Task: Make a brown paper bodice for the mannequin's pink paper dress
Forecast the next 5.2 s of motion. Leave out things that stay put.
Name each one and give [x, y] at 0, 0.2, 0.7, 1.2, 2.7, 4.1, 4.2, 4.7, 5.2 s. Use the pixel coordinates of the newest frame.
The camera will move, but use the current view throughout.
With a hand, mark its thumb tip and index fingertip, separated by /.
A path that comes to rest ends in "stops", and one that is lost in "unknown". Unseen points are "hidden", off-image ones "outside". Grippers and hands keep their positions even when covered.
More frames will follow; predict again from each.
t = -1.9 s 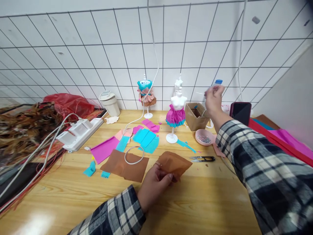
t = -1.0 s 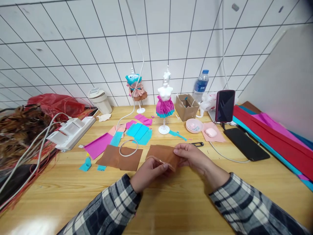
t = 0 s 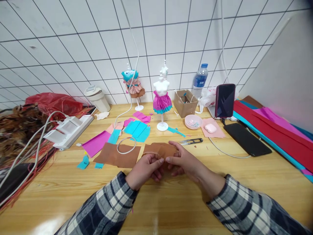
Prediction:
brown paper strip: [160, 151] [160, 151] [161, 151] [159, 151] [159, 154] [164, 153] [164, 153] [164, 153] [165, 157]
left hand: [168, 159]/[162, 165] [169, 159]/[163, 167] [169, 160]/[162, 165] [168, 160]/[161, 170] [173, 170]/[170, 172] [172, 166]/[166, 166] [172, 166]/[166, 167] [172, 176]/[166, 177] [155, 161]/[160, 155]
right hand: [164, 159]/[170, 142] [164, 158]/[169, 143] [165, 162]/[166, 147] [165, 164]/[163, 146] [168, 164]/[167, 147] [166, 162]/[168, 145] [167, 162]/[168, 145] [169, 161]/[169, 145] [170, 164]/[171, 144]

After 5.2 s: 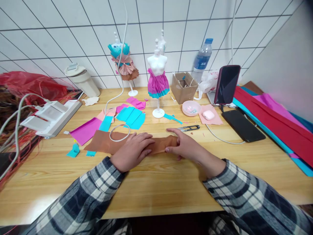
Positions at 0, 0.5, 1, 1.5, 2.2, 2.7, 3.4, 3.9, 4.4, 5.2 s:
brown paper strip: [160, 144] [161, 144] [162, 143] [161, 143] [157, 141] [155, 148] [152, 147] [152, 146] [150, 144] [150, 143]
black thread snips: [189, 128] [189, 128] [189, 128] [189, 128] [190, 132] [156, 138] [161, 138] stops
left hand: [150, 148]/[155, 142] [148, 147]/[153, 142] [152, 149]/[153, 139] [153, 151]/[154, 139] [149, 148]/[151, 140] [150, 152]/[152, 143] [137, 157]/[139, 156] [136, 153]/[139, 153] [135, 150]/[137, 151] [137, 147]/[131, 149]
right hand: [165, 151]/[166, 130] [169, 149]/[168, 131] [171, 149]/[170, 131] [174, 148]/[171, 130] [191, 131]/[188, 131] [160, 140]/[153, 134] [171, 150]/[168, 151] [170, 152]/[165, 145] [171, 145]/[163, 142] [170, 143]/[168, 141]

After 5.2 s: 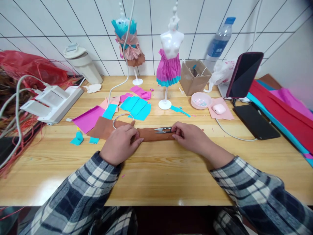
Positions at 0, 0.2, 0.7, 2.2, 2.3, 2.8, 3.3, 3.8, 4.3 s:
black thread snips: [165, 130] [165, 130] [165, 130] [165, 130] [165, 130] [165, 130] [165, 130] [165, 130] [186, 124]
left hand: [142, 139]/[136, 140] [141, 138]/[136, 141] [141, 138]/[137, 140] [171, 172]/[168, 140] [171, 172]/[169, 140] [171, 172]/[168, 141] [166, 171]/[163, 139] [149, 162]/[147, 138] [147, 159]/[147, 139]
right hand: [176, 136]/[174, 133] [176, 136]/[174, 133] [176, 136]/[175, 133] [175, 153]/[168, 138] [174, 155]/[168, 140] [184, 146]/[178, 136] [172, 155]/[165, 139] [173, 154]/[165, 139] [186, 137]/[186, 126]

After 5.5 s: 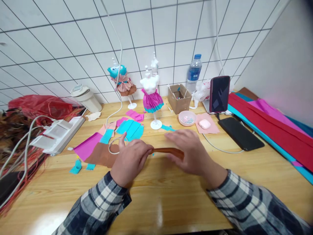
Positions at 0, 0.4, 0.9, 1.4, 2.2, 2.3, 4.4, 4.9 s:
brown paper strip: [165, 151] [167, 151] [178, 155] [151, 173] [150, 147] [151, 146] [132, 161] [134, 162]
mannequin with pink paper skirt: [153, 101] [153, 101] [153, 98] [141, 138] [144, 162] [145, 163] [125, 179] [128, 179]
left hand: [150, 150]/[153, 151] [138, 119]/[135, 106] [147, 88]/[157, 82] [141, 103]/[146, 114] [144, 129]/[152, 124] [142, 129]/[154, 126] unknown
right hand: [168, 154]/[165, 140] [172, 149]/[168, 151] [182, 152]/[178, 155] [163, 166]/[159, 156] [158, 136]/[161, 135] [159, 137]/[162, 136] [139, 149]/[137, 148] [137, 147]/[130, 135]

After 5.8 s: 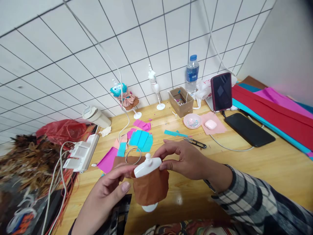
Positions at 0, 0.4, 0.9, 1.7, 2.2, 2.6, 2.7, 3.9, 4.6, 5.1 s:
brown paper strip: [151, 186] [154, 195] [155, 195] [142, 204] [151, 219] [152, 228] [152, 227] [172, 220] [169, 222] outside
mannequin with pink paper skirt: [150, 189] [149, 205] [153, 205] [150, 179] [156, 195] [154, 198] [152, 202] [157, 195] [162, 196] [161, 199]
left hand: [128, 184]/[133, 167] [135, 174]/[134, 175] [140, 181]/[140, 173] unknown
right hand: [157, 168]/[153, 163] [158, 177]/[154, 173] [157, 178]/[153, 171] [174, 228]/[160, 229] [164, 210]/[159, 211] [160, 211]/[151, 210] [161, 210]/[160, 214] [185, 212]/[179, 213] [177, 214]/[175, 222] [171, 226]/[168, 230]

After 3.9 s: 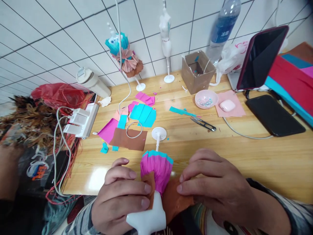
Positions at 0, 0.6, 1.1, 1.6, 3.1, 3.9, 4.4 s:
brown paper strip: [171, 197] [169, 200] [168, 217] hidden [159, 153] [161, 156] [160, 153]
mannequin with pink paper skirt: [156, 171] [162, 173] [161, 176] [168, 163] [168, 144] stops
left hand: [143, 206]/[144, 205] [150, 226]/[163, 228] [157, 228]/outside unknown
right hand: [189, 194]/[181, 193] [179, 195]/[175, 202] [171, 205]/[166, 207] [180, 164]/[172, 154] [167, 156]/[163, 158] [166, 152]/[166, 153] [168, 153]/[164, 154]

